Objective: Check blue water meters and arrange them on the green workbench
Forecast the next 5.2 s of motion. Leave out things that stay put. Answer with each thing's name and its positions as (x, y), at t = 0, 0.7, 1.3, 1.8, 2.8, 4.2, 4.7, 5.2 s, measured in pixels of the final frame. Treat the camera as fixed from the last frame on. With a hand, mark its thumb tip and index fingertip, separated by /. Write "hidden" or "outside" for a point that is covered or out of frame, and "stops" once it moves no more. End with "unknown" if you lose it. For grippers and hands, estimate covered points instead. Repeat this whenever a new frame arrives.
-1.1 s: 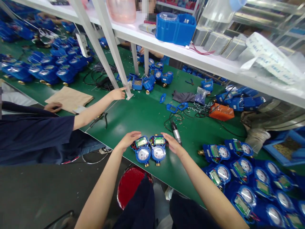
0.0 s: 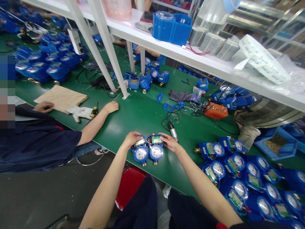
blue water meter with exposed display: (155, 148) (156, 148) (155, 147) (155, 148) (155, 148) outside outside outside
blue water meter with exposed display: (140, 150) (140, 150) (140, 150) (139, 150) (139, 150) outside hidden hidden
left hand: (142, 135)/(141, 135) (142, 135)/(141, 135) (142, 135)/(141, 135) (142, 135)/(141, 135) (140, 135)/(137, 133) outside unknown
right hand: (161, 138)/(159, 134) (160, 137)/(159, 134) (160, 138)/(159, 134) (160, 138)/(159, 134) (161, 138)/(160, 133) outside outside unknown

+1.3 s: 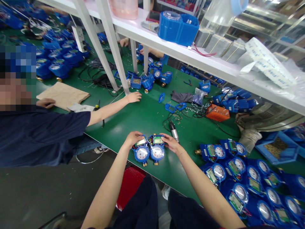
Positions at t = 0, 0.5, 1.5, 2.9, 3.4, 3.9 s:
blue water meter with exposed display: (156, 148) (156, 148) (156, 148) outside outside outside
blue water meter with exposed display: (141, 149) (140, 150) (141, 150) outside hidden hidden
left hand: (143, 135)/(142, 135) (143, 135)/(142, 135) (141, 135)/(138, 133) outside unknown
right hand: (162, 138)/(160, 134) (162, 138)/(160, 134) (162, 139)/(162, 134) outside outside unknown

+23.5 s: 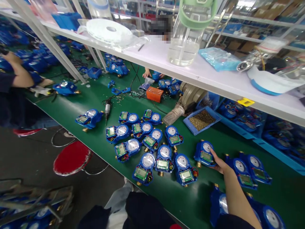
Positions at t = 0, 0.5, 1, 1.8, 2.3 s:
right hand: (209, 151)/(206, 155) (215, 157)/(212, 159) (138, 136)/(142, 139) (77, 121)/(82, 126) (90, 114)/(94, 117)

